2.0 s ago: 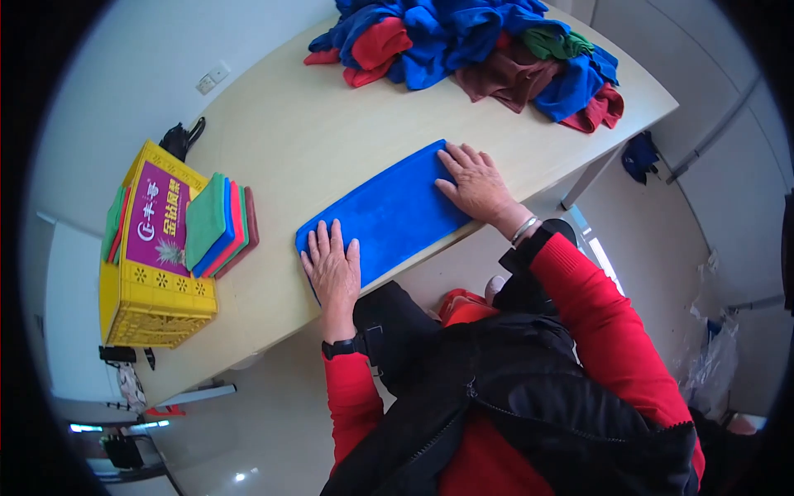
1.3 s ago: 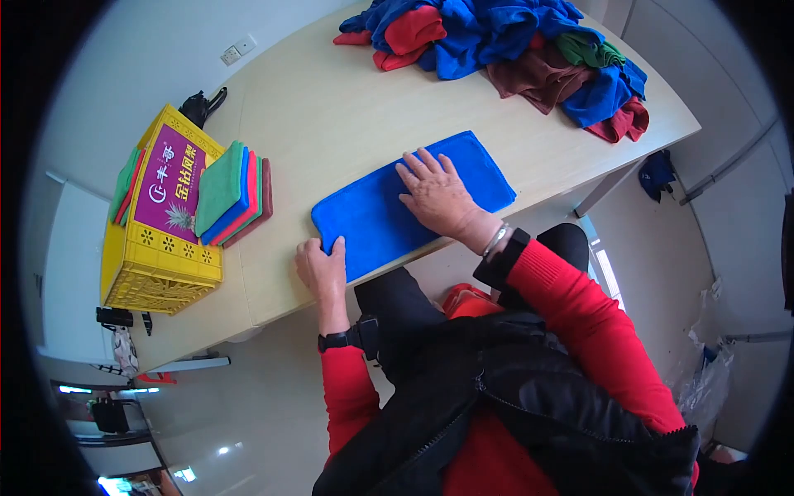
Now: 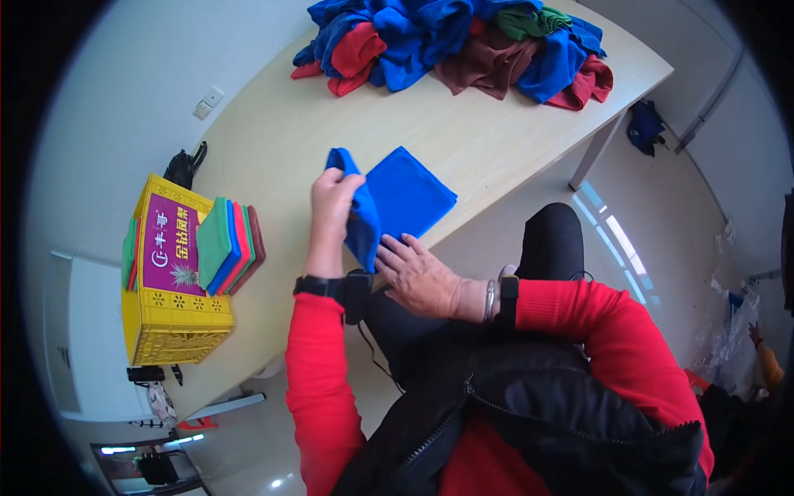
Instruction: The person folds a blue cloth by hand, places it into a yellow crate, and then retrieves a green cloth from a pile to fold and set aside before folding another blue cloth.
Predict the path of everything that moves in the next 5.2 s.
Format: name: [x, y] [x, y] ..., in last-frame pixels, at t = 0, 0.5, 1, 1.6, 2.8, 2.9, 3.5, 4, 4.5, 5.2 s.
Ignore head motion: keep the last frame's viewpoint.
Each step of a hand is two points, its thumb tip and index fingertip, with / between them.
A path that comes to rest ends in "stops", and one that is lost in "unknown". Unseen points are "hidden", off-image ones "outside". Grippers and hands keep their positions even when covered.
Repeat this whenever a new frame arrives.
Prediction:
blue cloth: [378, 208] [396, 197] [395, 201] [396, 199] [387, 202] stops
left hand: [358, 175]/[353, 181] [410, 165]/[395, 172] [358, 204]/[347, 199] [388, 225]/[365, 198] [349, 241]/[334, 233] [351, 240]/[336, 231] [378, 199]/[361, 178] [375, 196]/[356, 176] [344, 225]/[328, 213] [383, 227]/[367, 206]
right hand: [388, 285]/[377, 260] [411, 289]/[410, 278] [409, 286]/[389, 255] [360, 225]/[354, 197] [410, 181]/[409, 156] [392, 186]/[391, 158] [381, 198]/[380, 165] [377, 197]/[379, 163] [390, 182]/[392, 148] [382, 203]/[379, 170]

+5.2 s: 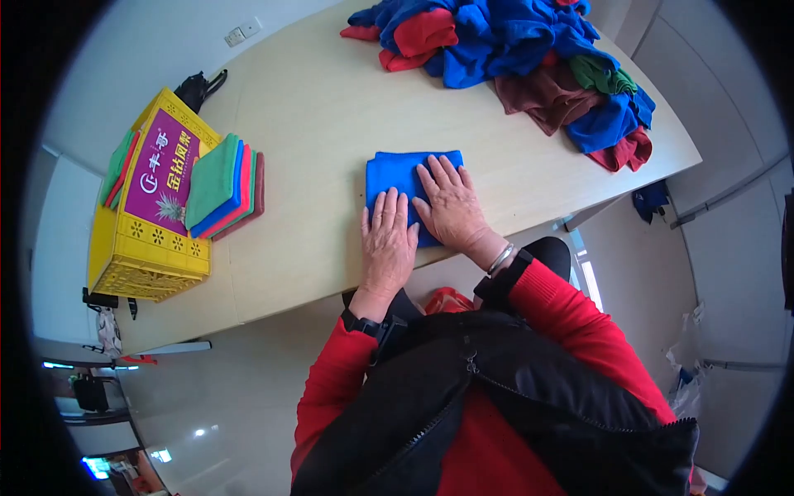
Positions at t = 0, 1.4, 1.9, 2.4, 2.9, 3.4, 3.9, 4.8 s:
left hand: [411, 224]/[401, 197] [381, 162]/[377, 157] [383, 162]/[376, 162] [384, 163]/[375, 163] [386, 162]/[374, 161] [385, 163]/[374, 158] [422, 189]/[404, 161] [399, 185]/[377, 161]
right hand: [417, 199]/[423, 165] [391, 260]/[370, 229] [430, 156]/[423, 145] [439, 152]/[439, 150] [441, 151]/[441, 148] [383, 213]/[384, 172] [402, 200]/[406, 165] [439, 179]/[451, 151]

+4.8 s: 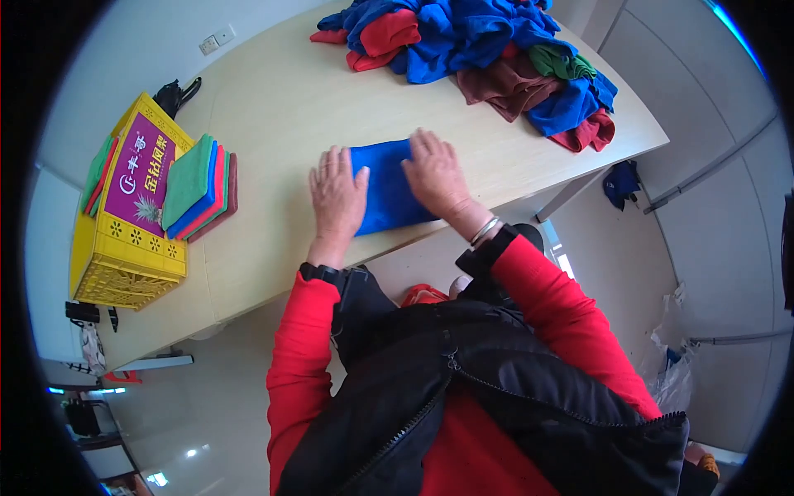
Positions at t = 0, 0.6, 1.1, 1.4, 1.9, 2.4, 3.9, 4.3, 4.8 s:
left hand: [364, 171]/[343, 150] [375, 184]/[360, 160] [371, 185]/[354, 163] [389, 184]/[375, 159] [385, 188]/[374, 161] [392, 196]/[377, 170] [364, 187]/[346, 168] [372, 199]/[334, 173] [374, 198]/[335, 175]
right hand: [402, 163]/[413, 136] [395, 185]/[401, 154] [429, 175]/[435, 151] [384, 173]/[387, 149] [392, 172]/[398, 144] [386, 173]/[391, 143] [366, 179]/[355, 152] [365, 170]/[359, 148] [399, 150]/[396, 127]

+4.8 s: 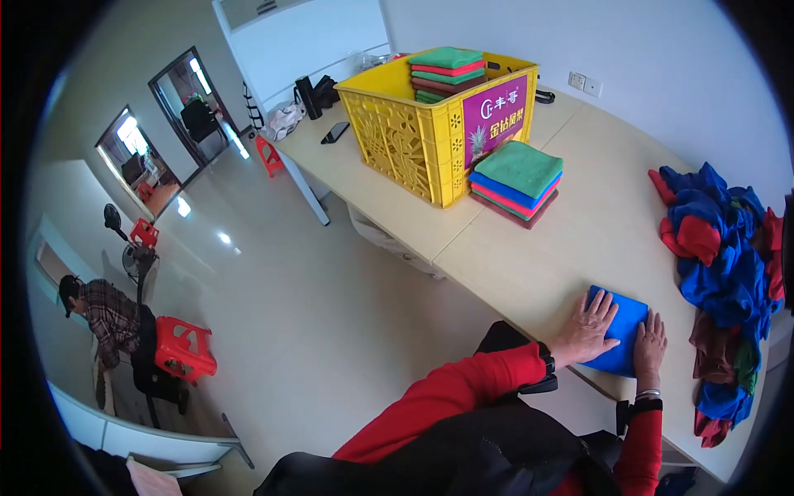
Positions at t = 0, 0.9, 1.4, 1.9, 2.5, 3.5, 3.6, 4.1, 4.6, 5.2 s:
left hand: [615, 342]/[613, 303] [609, 334]/[615, 304] [606, 342]/[610, 309] [600, 358]/[611, 324] [597, 343]/[603, 316] [597, 344]/[604, 319] unknown
right hand: [645, 328]/[657, 313] [633, 324]/[643, 307] [642, 336]/[659, 320] [619, 334]/[629, 315] [637, 345]/[652, 328] [632, 329]/[648, 314] [626, 327]/[642, 311] [628, 325]/[640, 309] [635, 378]/[648, 370] [637, 335]/[653, 319]

